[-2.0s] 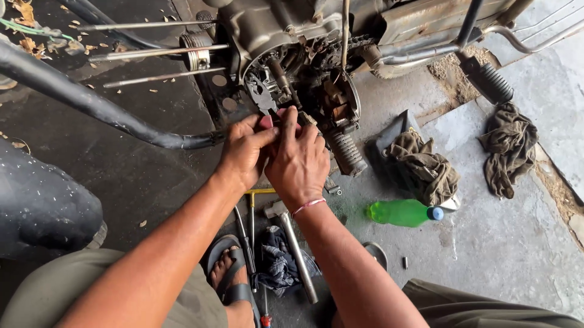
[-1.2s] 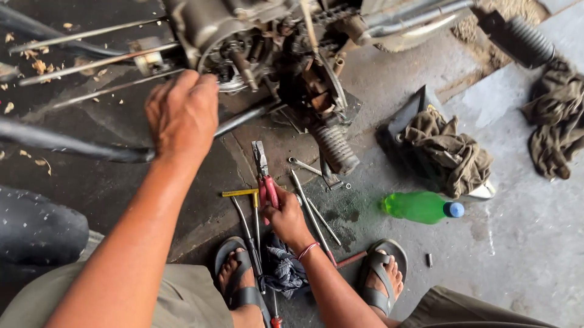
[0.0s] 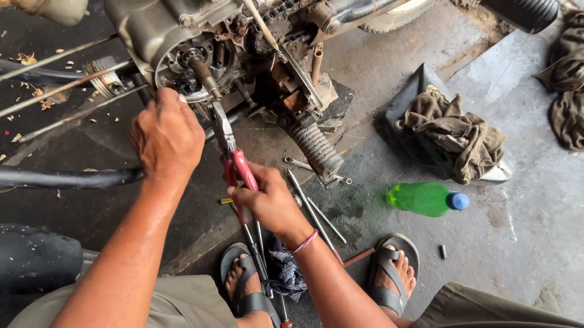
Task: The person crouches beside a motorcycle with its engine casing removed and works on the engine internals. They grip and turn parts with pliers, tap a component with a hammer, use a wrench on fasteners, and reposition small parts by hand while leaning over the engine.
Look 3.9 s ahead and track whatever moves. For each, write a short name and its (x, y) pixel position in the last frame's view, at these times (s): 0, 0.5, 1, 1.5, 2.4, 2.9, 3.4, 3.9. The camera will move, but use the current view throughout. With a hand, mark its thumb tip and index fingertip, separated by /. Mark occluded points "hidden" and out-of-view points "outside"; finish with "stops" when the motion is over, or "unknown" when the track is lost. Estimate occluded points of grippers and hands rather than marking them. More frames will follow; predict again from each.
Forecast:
red-handled pliers: (233, 157) (229, 172) (241, 162) (227, 121) (232, 127) (237, 148) (263, 209) (244, 210)
left hand: (184, 97)/(177, 101) (187, 97)/(178, 101) (181, 92)/(183, 99) (187, 91)/(191, 101) (195, 94)/(195, 102) (212, 114)/(210, 119) (198, 129)/(202, 134) (231, 175)/(232, 156)
right hand: (230, 193)/(231, 178) (239, 203)/(223, 179) (239, 199)/(238, 170) (239, 146)/(242, 108) (242, 164)/(251, 131) (235, 187)/(235, 184) (261, 232)/(263, 231) (250, 243)/(237, 215)

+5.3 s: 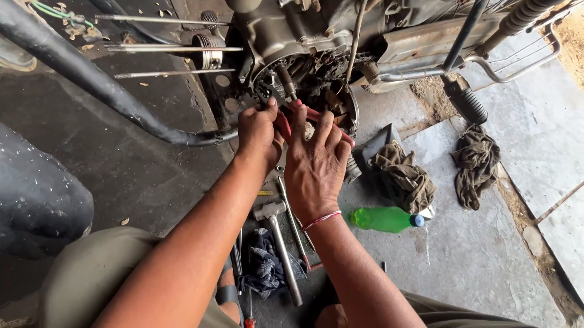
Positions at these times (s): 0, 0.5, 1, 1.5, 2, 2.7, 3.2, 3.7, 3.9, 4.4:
red-handled pliers: (287, 111) (289, 116) (282, 120) (276, 122) (279, 134) (279, 134) (280, 116) (277, 118) (275, 119) (276, 124)
left hand: (274, 97)/(282, 103) (292, 104)/(300, 109) (300, 127)/(296, 131) (274, 146)/(265, 139) (282, 149)/(267, 146) (286, 143)/(275, 144) (295, 126)/(286, 126) (301, 134)/(295, 128) (291, 137)/(280, 142) (280, 142)/(272, 139)
right hand: (300, 145)/(308, 105) (302, 136)/(320, 122) (277, 158)/(296, 150) (267, 177)/(266, 177) (264, 185)/(262, 177) (268, 182)/(261, 172) (271, 147)/(300, 134) (262, 158)/(269, 141) (257, 166)/(258, 158) (262, 161)/(264, 152)

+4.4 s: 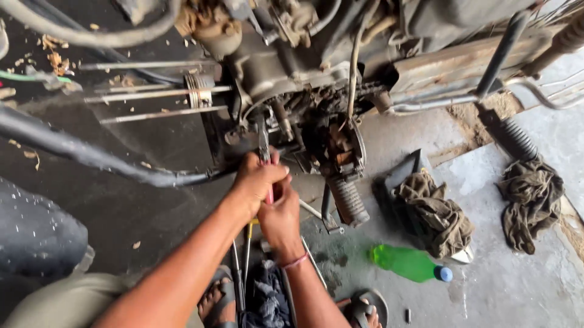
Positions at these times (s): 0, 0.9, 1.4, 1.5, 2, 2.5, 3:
red-handled pliers: (266, 159) (294, 211) (330, 264) (332, 270) (305, 264) stops
left hand: (279, 172)/(271, 168) (302, 214)/(280, 197) (282, 218)/(265, 198) (257, 187)/(241, 160) (196, 131)/(179, 102) (195, 140)/(178, 115) (198, 140)/(183, 111)
right hand: (257, 194)/(262, 182) (290, 251)/(283, 210) (323, 283)/(316, 268) (325, 286)/(319, 269) (251, 147)/(259, 140) (250, 115)/(258, 111) (253, 117)/(259, 114)

